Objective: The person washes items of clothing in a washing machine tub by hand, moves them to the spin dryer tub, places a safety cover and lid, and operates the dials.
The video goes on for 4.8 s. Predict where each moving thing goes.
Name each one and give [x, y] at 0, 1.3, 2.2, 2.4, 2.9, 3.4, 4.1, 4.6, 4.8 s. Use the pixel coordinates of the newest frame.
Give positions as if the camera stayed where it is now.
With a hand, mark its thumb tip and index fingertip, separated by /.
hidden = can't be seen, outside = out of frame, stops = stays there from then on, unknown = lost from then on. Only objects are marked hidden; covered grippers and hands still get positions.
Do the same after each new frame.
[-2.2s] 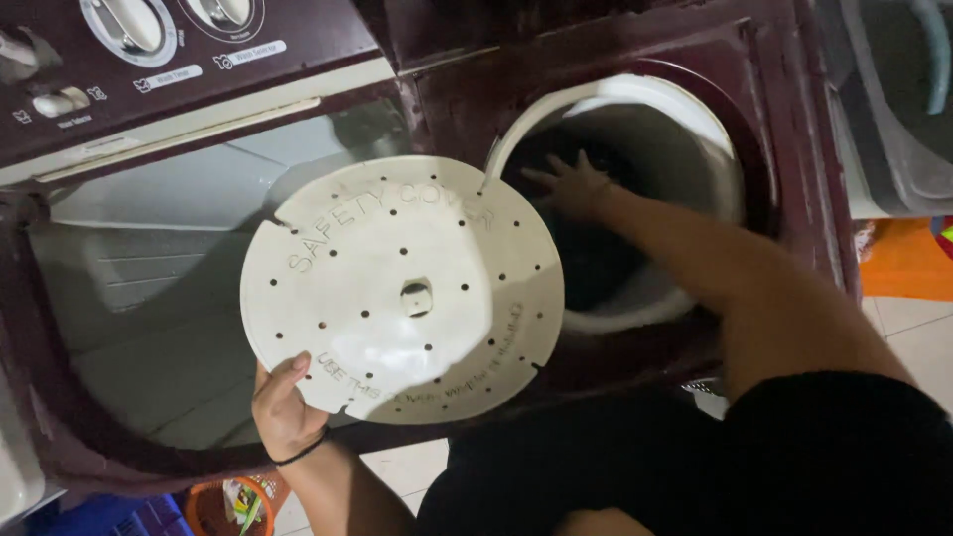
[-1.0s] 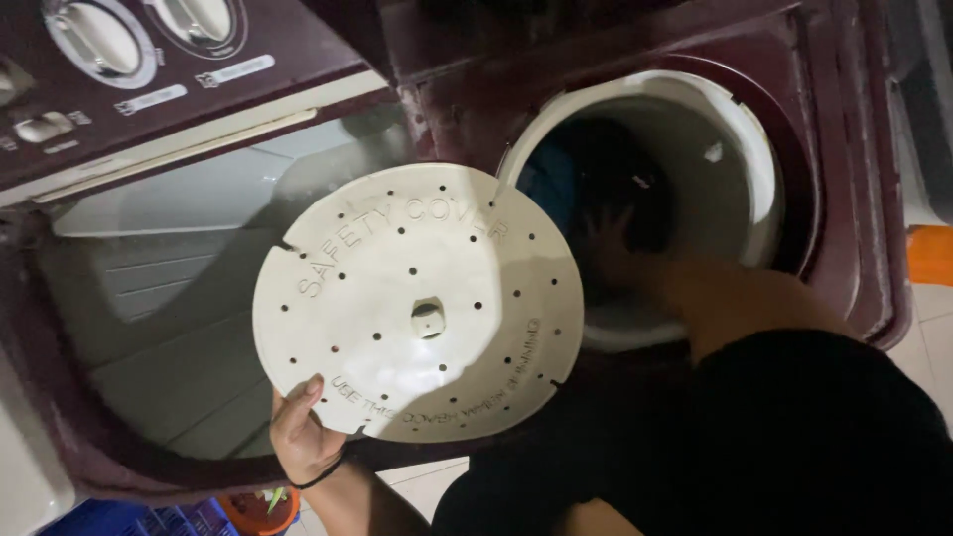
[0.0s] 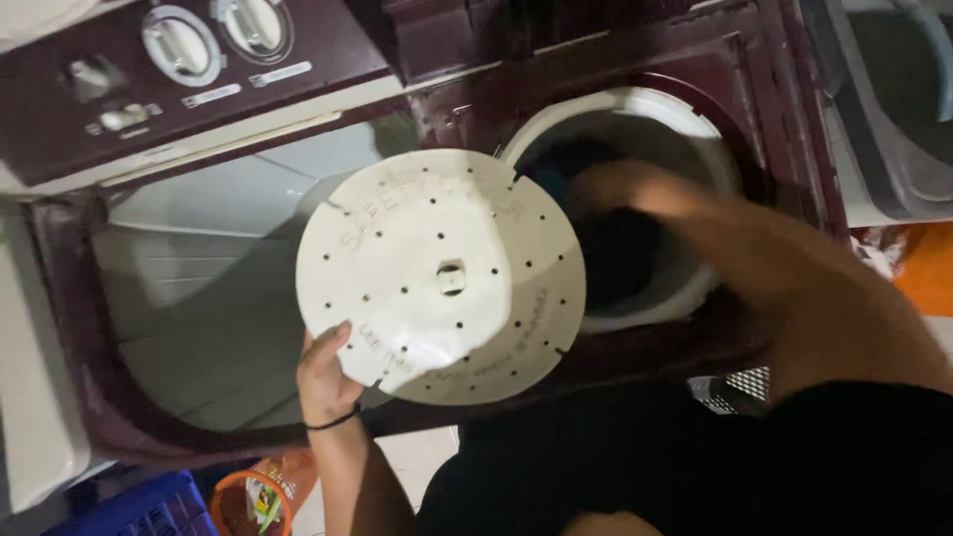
white perforated safety cover: [442, 277] [651, 259] [606, 233] [607, 228] [611, 220] [601, 229] [636, 310] stops
maroon spin dryer lid: [551, 27] [551, 27] [551, 27] [551, 27] [551, 27] [551, 27] outside outside outside
bundle of dark wet clothes: [599, 223] [592, 155] [592, 155] [592, 155] hidden hidden hidden hidden hidden
left hand: [347, 332]/[341, 288] [618, 293]/[587, 209] [592, 242]/[582, 208] [596, 247]/[587, 206] [595, 250]/[588, 210] [599, 251]/[593, 212] [575, 186]/[580, 149] [415, 201]/[337, 132] [458, 275]/[297, 208]
right hand: [578, 204]/[580, 193] [638, 217]/[639, 198] [600, 210]/[602, 206] [595, 236]/[591, 200] [600, 255]/[582, 235] [605, 251]/[590, 234] unknown

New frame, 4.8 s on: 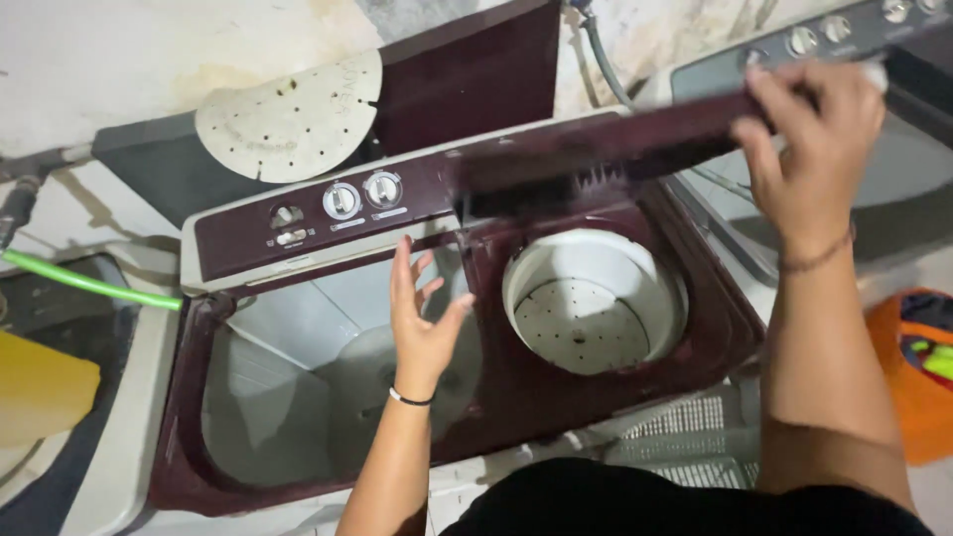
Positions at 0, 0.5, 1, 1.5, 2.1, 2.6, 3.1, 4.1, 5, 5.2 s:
maroon spin dryer lid: [640, 141] [599, 318] [570, 333] [592, 356] [606, 360] stops
left hand: [468, 297]/[402, 241] [507, 431]/[532, 401] [511, 486]/[511, 428] [595, 473]/[560, 410] [590, 462]/[554, 418] [586, 467]/[560, 432] [587, 465]/[561, 433] [588, 470]/[560, 432] [585, 465]/[557, 427] [583, 465]/[552, 421]
right hand: [746, 142]/[761, 99] [712, 409]/[717, 379] [669, 440]/[673, 411] [699, 418]/[700, 391] [649, 297]/[642, 286] [539, 228]/[516, 211] [534, 232]/[528, 213] [559, 224]/[556, 191] [595, 278]/[588, 260] [643, 357]/[629, 334]

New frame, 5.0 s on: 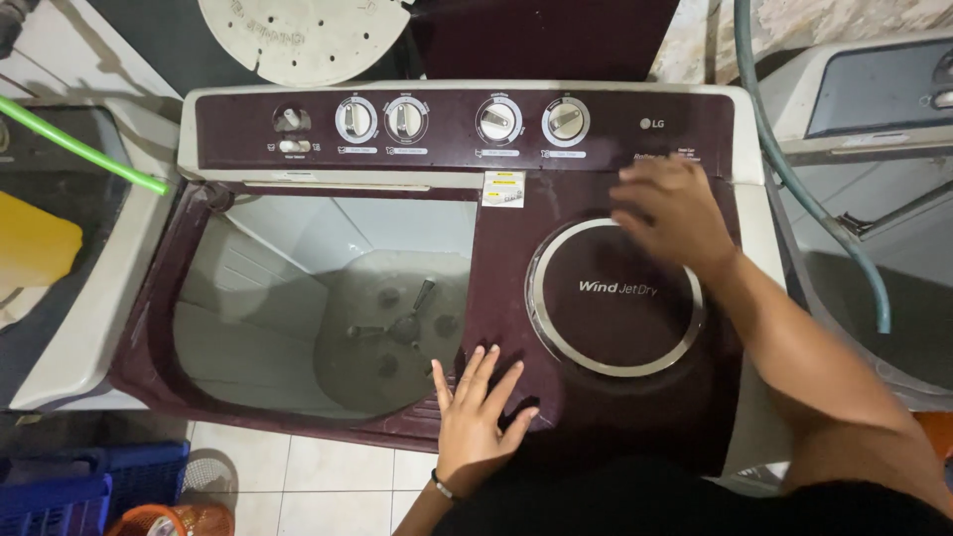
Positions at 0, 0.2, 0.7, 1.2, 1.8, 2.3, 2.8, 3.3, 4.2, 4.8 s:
white spin timer dial: [564, 122] [564, 122] [564, 122] hidden hidden hidden hidden [503, 149] stops
left hand: [533, 411]/[518, 367] [531, 410]/[513, 360] [536, 437]/[527, 392] [493, 505]/[500, 481] [348, 426]/[328, 388] stops
right hand: [619, 220]/[620, 196] [637, 326]/[632, 298] [635, 477]/[636, 450] [613, 461]/[627, 442] [500, 313]/[509, 310] [487, 167]/[492, 162] unknown

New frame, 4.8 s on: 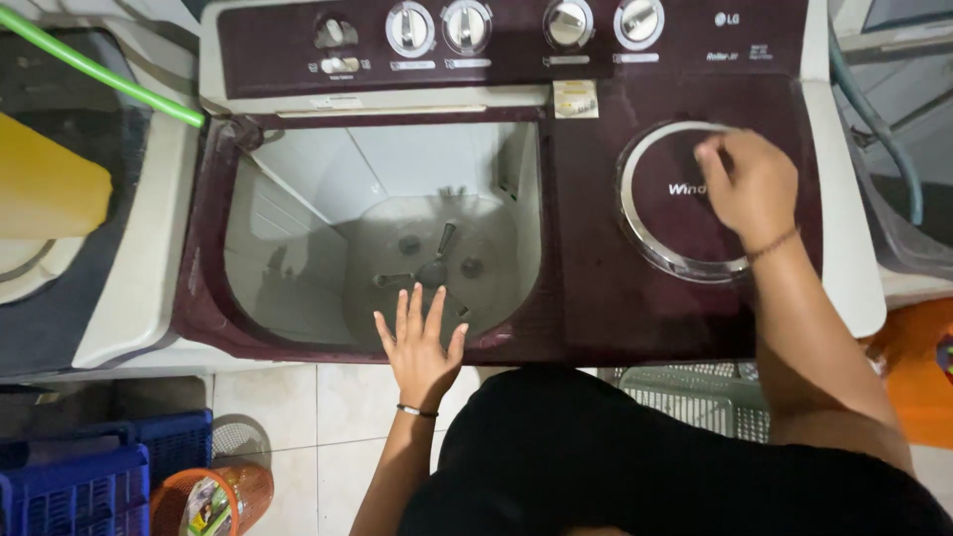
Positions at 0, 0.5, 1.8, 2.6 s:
left hand: [463, 324]/[439, 288] [464, 329]/[441, 294] [455, 323]/[437, 283] [443, 315]/[431, 276]
right hand: [704, 151]/[709, 157] [636, 18]/[661, 34] [709, 334]/[747, 298] [711, 330]/[741, 295]

